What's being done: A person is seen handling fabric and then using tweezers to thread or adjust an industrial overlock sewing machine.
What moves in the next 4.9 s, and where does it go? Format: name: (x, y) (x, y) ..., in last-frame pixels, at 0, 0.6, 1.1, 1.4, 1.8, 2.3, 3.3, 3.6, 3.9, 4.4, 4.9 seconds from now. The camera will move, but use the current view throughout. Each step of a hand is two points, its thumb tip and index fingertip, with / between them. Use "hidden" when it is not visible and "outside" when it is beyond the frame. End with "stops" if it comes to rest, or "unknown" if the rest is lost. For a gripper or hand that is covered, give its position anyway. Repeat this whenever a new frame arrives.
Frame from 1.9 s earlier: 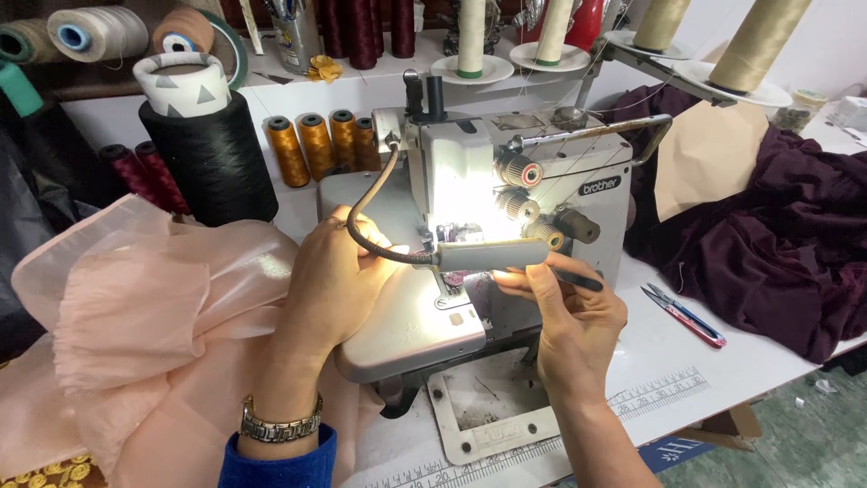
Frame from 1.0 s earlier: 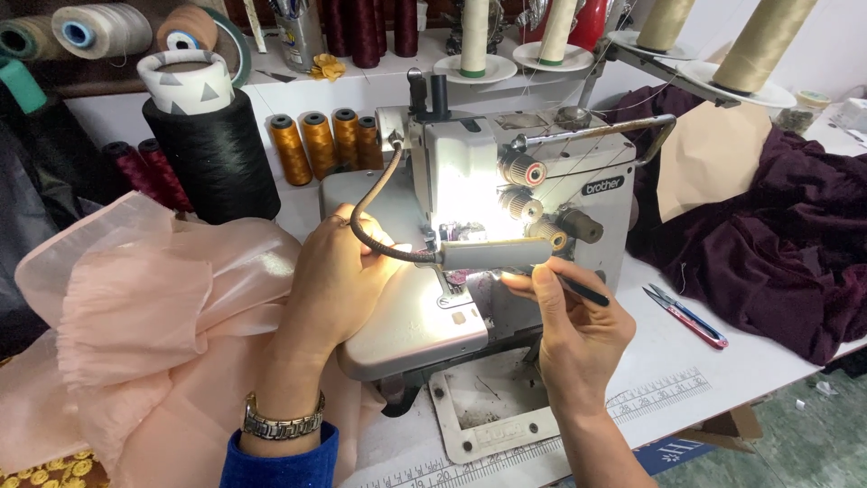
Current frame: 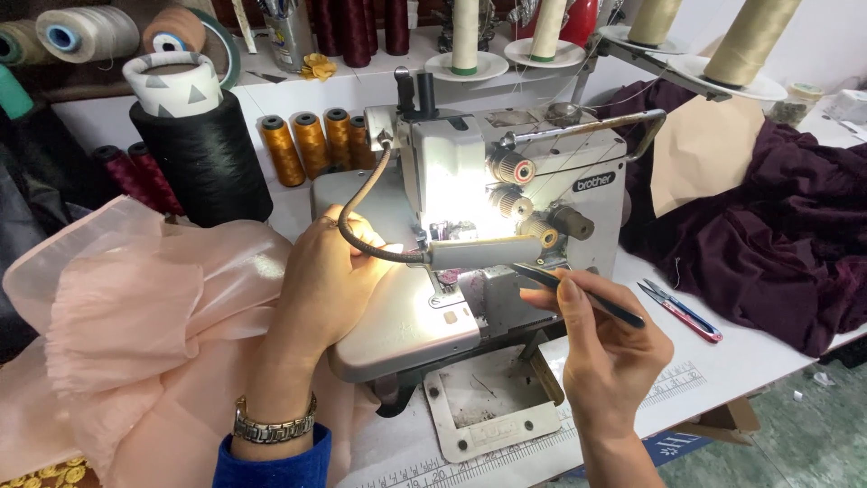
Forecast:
metal tweezers: (580, 294) (545, 280) (577, 277) (556, 281) (557, 278) (553, 282) (540, 290) (532, 294) (540, 292) (543, 287) (542, 303)
right hand: (564, 284)/(560, 279) (516, 272)/(513, 276) (551, 264)/(547, 258) (530, 275)/(528, 272) (539, 271)/(535, 269) (545, 273)/(537, 276) (528, 285)/(522, 283) (522, 288)/(518, 281) (531, 285)/(524, 280) (540, 280)/(527, 281) (535, 299)/(525, 296)

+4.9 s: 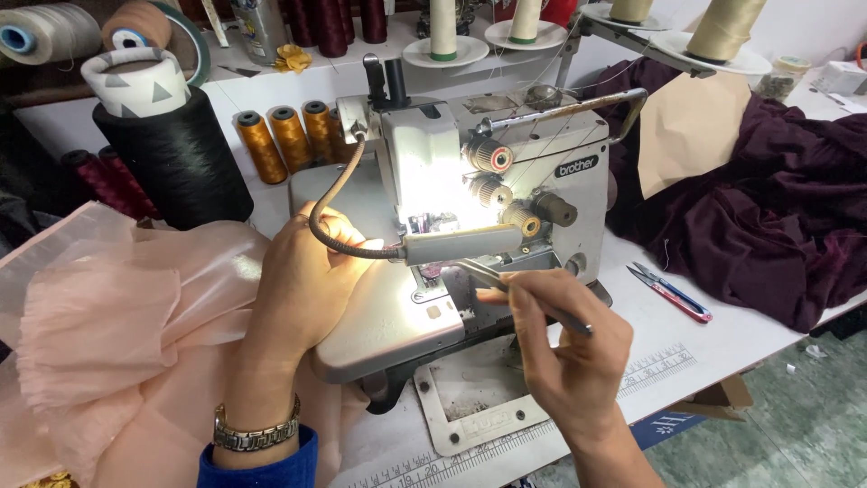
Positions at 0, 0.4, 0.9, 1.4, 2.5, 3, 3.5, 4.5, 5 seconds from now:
metal tweezers: (523, 294) (508, 297) (527, 287) (529, 263) (530, 263) (530, 268) (526, 275) (515, 289) (491, 301)
right hand: (516, 291)/(506, 288) (511, 293)/(502, 285) (522, 277)/(511, 285) (532, 251)/(507, 250) (527, 243)/(504, 242) (527, 256)/(505, 254) (519, 268)/(503, 259) (518, 280)/(499, 284) (485, 300)/(474, 283)

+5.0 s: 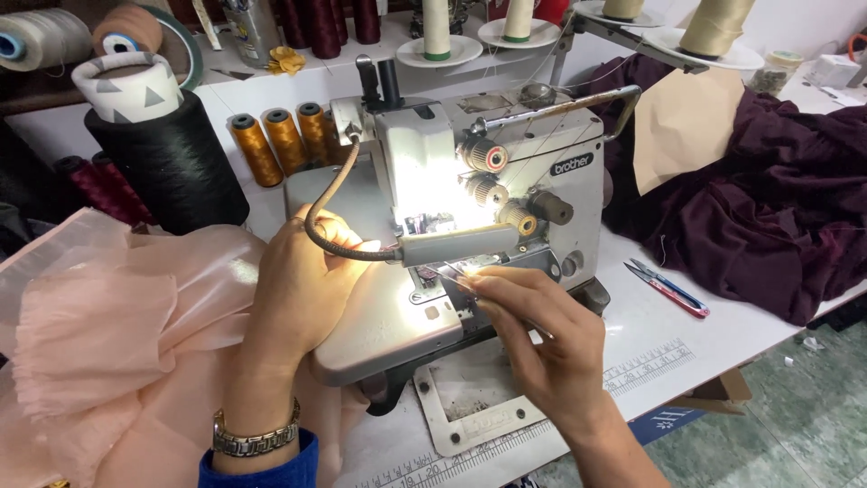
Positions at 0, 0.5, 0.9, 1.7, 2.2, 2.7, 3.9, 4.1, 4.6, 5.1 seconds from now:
metal tweezers: (488, 298) (487, 284) (489, 281) (487, 284) (500, 284) (498, 278) (512, 286) (492, 287) (493, 284) (489, 275)
right hand: (482, 298)/(471, 281) (477, 287)/(459, 280) (480, 285)/(460, 277) (466, 278)/(448, 271) (476, 278)/(458, 269) (481, 274)/(466, 268) (502, 285)/(495, 276) (474, 288)/(462, 273) (475, 284)/(459, 278) (478, 279)/(460, 276)

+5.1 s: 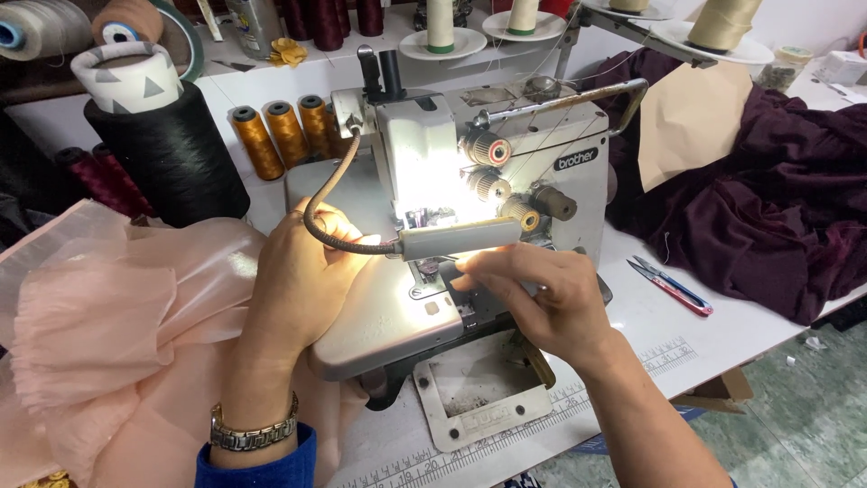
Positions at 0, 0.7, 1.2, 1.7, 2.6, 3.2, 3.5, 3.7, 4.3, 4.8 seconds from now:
metal tweezers: (490, 270) (557, 293) (543, 302) (538, 271) (529, 276) (485, 289) (475, 284) (484, 283) (473, 282) (491, 283)
right hand: (479, 274)/(460, 270) (544, 296)/(536, 290) (537, 287)/(516, 292) (527, 262)/(508, 251) (515, 265)/(496, 258) (477, 284)/(465, 278) (462, 277)/(455, 270) (477, 274)/(467, 271) (464, 273)/(454, 270) (485, 277)/(476, 274)

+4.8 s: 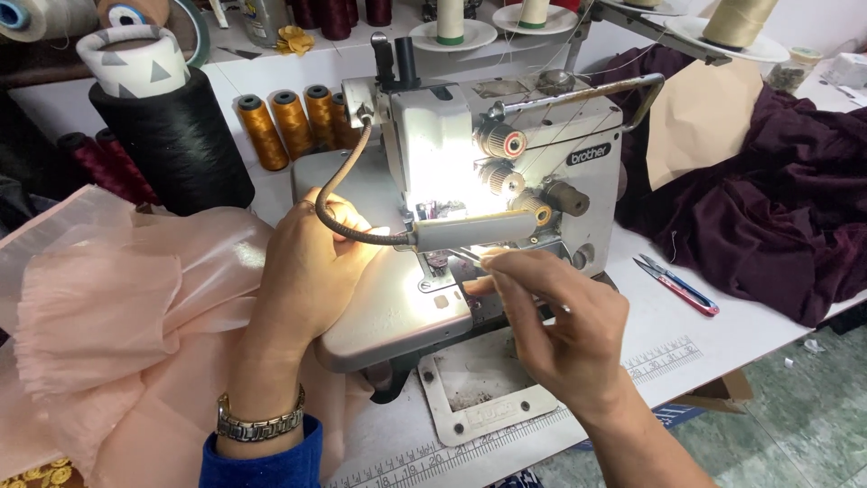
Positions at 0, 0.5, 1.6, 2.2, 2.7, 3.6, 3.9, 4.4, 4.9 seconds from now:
metal tweezers: (507, 278) (519, 279) (560, 256) (555, 258) (578, 260) (576, 265) (570, 292) (569, 317) (559, 301)
left hand: (360, 234)/(349, 248) (359, 234)/(347, 246) (376, 240)/(360, 254) (374, 243)/(362, 254) (371, 243)/(359, 252) (370, 243)/(359, 253) (372, 241)/(361, 254) (367, 242)/(357, 254) (364, 240)/(356, 252)
right hand: (501, 272)/(492, 268) (514, 273)/(501, 266) (549, 248)/(528, 243) (548, 252)/(525, 251) (564, 253)/(537, 257) (563, 261)/(536, 265) (565, 276)/(538, 285) (564, 301)/(540, 311) (555, 287)/(523, 296)

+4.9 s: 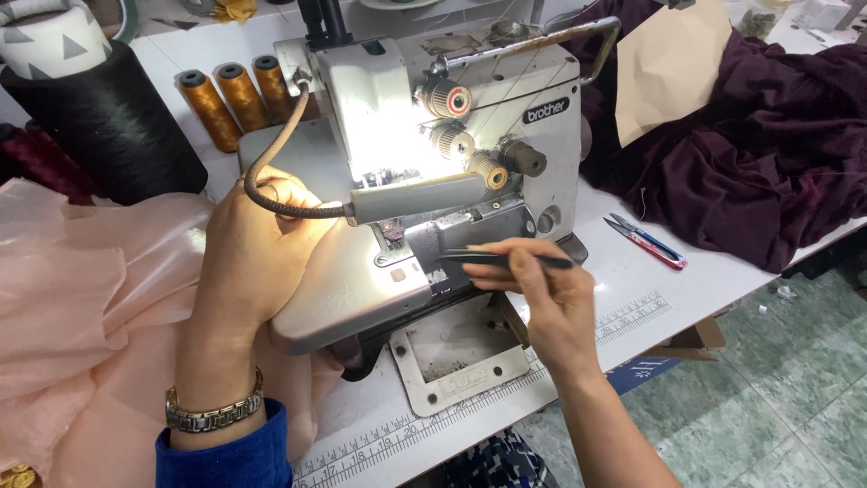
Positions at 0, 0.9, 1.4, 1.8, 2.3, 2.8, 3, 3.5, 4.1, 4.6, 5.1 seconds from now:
metal tweezers: (507, 259) (525, 274) (528, 295) (648, 251) (620, 233) (629, 240) stops
left hand: (317, 214)/(310, 226) (319, 216)/(312, 229) (323, 218)/(311, 229) (322, 215)/(306, 220) (323, 215)/(310, 229) (310, 210)/(300, 214) (308, 212)/(273, 231) (312, 212)/(298, 233) (315, 210)/(301, 233) (297, 203)/(295, 214) (265, 206)/(259, 225)
right hand: (514, 247)/(484, 259) (540, 257)/(509, 265) (539, 278)/(517, 286) (621, 249)/(615, 234) (617, 250)/(610, 244) (609, 244)/(602, 256) (549, 253)/(540, 274) (484, 266)/(495, 288) stops

